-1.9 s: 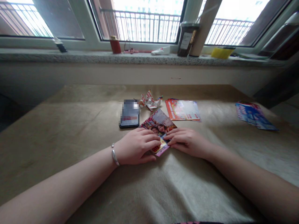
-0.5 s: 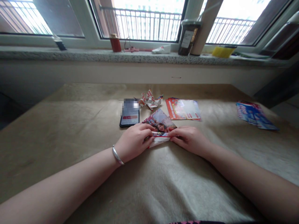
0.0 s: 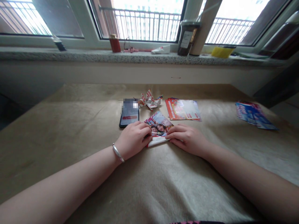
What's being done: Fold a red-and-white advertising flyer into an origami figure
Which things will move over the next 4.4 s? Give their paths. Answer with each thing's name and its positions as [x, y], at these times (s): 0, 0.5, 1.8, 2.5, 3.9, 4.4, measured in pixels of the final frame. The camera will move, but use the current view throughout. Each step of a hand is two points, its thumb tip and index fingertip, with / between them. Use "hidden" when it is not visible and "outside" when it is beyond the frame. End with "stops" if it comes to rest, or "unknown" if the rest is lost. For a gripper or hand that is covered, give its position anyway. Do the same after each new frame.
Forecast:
left hand: [152, 136]/[151, 137] [154, 139]/[154, 138] [154, 143]/[153, 137] [155, 144]/[155, 137] [161, 155]/[162, 136] [162, 155]/[165, 137]
right hand: [171, 140]/[166, 141] [171, 138]/[165, 138] [170, 136]/[166, 136] [172, 136]/[170, 137] [182, 133]/[181, 134] [174, 137]/[170, 138]

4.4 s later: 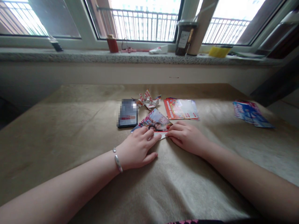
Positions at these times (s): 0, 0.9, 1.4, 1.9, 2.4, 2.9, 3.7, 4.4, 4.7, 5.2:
right hand: [171, 136]/[167, 138] [170, 139]/[163, 140] [169, 140]/[164, 140] [172, 137]/[168, 139] [174, 136]/[171, 138] [179, 134]/[177, 136] [182, 133]/[179, 136] [184, 132]/[181, 136] [183, 130]/[182, 132] [179, 129]/[180, 128]

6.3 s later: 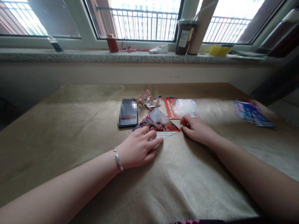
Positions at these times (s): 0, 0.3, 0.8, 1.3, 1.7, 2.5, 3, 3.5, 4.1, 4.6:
left hand: [157, 152]/[162, 142] [158, 151]/[163, 141] [159, 150]/[165, 140] [157, 146]/[162, 142] [155, 146]/[157, 144] [150, 147]/[149, 150] [148, 148]/[150, 150] [148, 147]/[148, 151] [150, 145]/[150, 143] [153, 148]/[161, 142]
right hand: [183, 128]/[182, 126] [176, 135]/[173, 138] [173, 138]/[166, 140] [173, 138]/[166, 140] [174, 138]/[166, 140] [174, 138]/[167, 141] [174, 139]/[167, 141] [179, 135]/[173, 139] [188, 129]/[183, 134] [180, 127]/[175, 123]

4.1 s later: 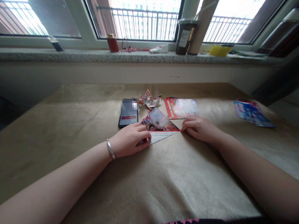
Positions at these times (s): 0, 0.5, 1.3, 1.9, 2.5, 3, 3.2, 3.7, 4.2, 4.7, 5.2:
red-and-white flyer with a photo of people: [156, 126] [160, 126] [166, 132] [162, 131] [163, 130] [163, 130] [163, 129] [164, 129] [162, 130] [165, 129] [168, 129]
left hand: [149, 143]/[150, 141] [153, 147]/[160, 140] [152, 139]/[156, 138] [148, 135]/[154, 130] [152, 145]/[159, 141] [153, 149]/[155, 141] [152, 147]/[154, 141] [150, 144]/[153, 142] [151, 138]/[154, 139] [151, 139]/[156, 141] [151, 141]/[156, 140]
right hand: [187, 128]/[182, 133] [180, 125]/[175, 122] [176, 127]/[173, 127] [176, 130]/[170, 130] [175, 141]/[169, 141] [172, 143]/[168, 145] [172, 140]/[169, 141] [173, 138]/[171, 140] [170, 145]/[165, 146] [174, 142]/[172, 144] [179, 140]/[176, 142]

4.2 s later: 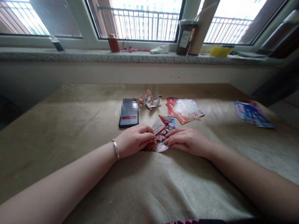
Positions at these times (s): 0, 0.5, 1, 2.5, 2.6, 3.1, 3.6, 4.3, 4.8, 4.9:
red-and-white flyer with a photo of people: [164, 131] [166, 130] [169, 130] [173, 129] stops
left hand: [152, 139]/[155, 140] [152, 139]/[157, 142] [152, 141]/[158, 141] [154, 144]/[162, 139] stops
right hand: [171, 146]/[166, 147] [175, 143]/[173, 145] [180, 141]/[177, 143] [177, 130]/[179, 131] [177, 130]/[180, 131] [178, 129]/[180, 131] [179, 129]/[179, 129] [166, 135]/[167, 134] stops

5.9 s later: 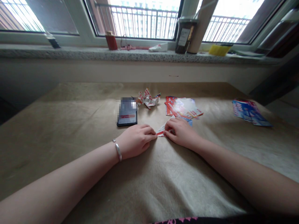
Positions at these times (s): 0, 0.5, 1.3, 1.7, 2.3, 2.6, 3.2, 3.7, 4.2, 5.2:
red-and-white flyer with a photo of people: [171, 127] [171, 128] [171, 125] [171, 125] [170, 127] [170, 126] [169, 126] [168, 127] [166, 126] [163, 126]
right hand: [165, 132]/[167, 132] [165, 133]/[167, 132] [163, 136]/[156, 137] [163, 137]/[156, 137] [169, 138]/[164, 139] [169, 138]/[164, 139] [163, 139]/[158, 137] [165, 138]/[163, 139] [167, 139]/[165, 139] [169, 136]/[166, 138]

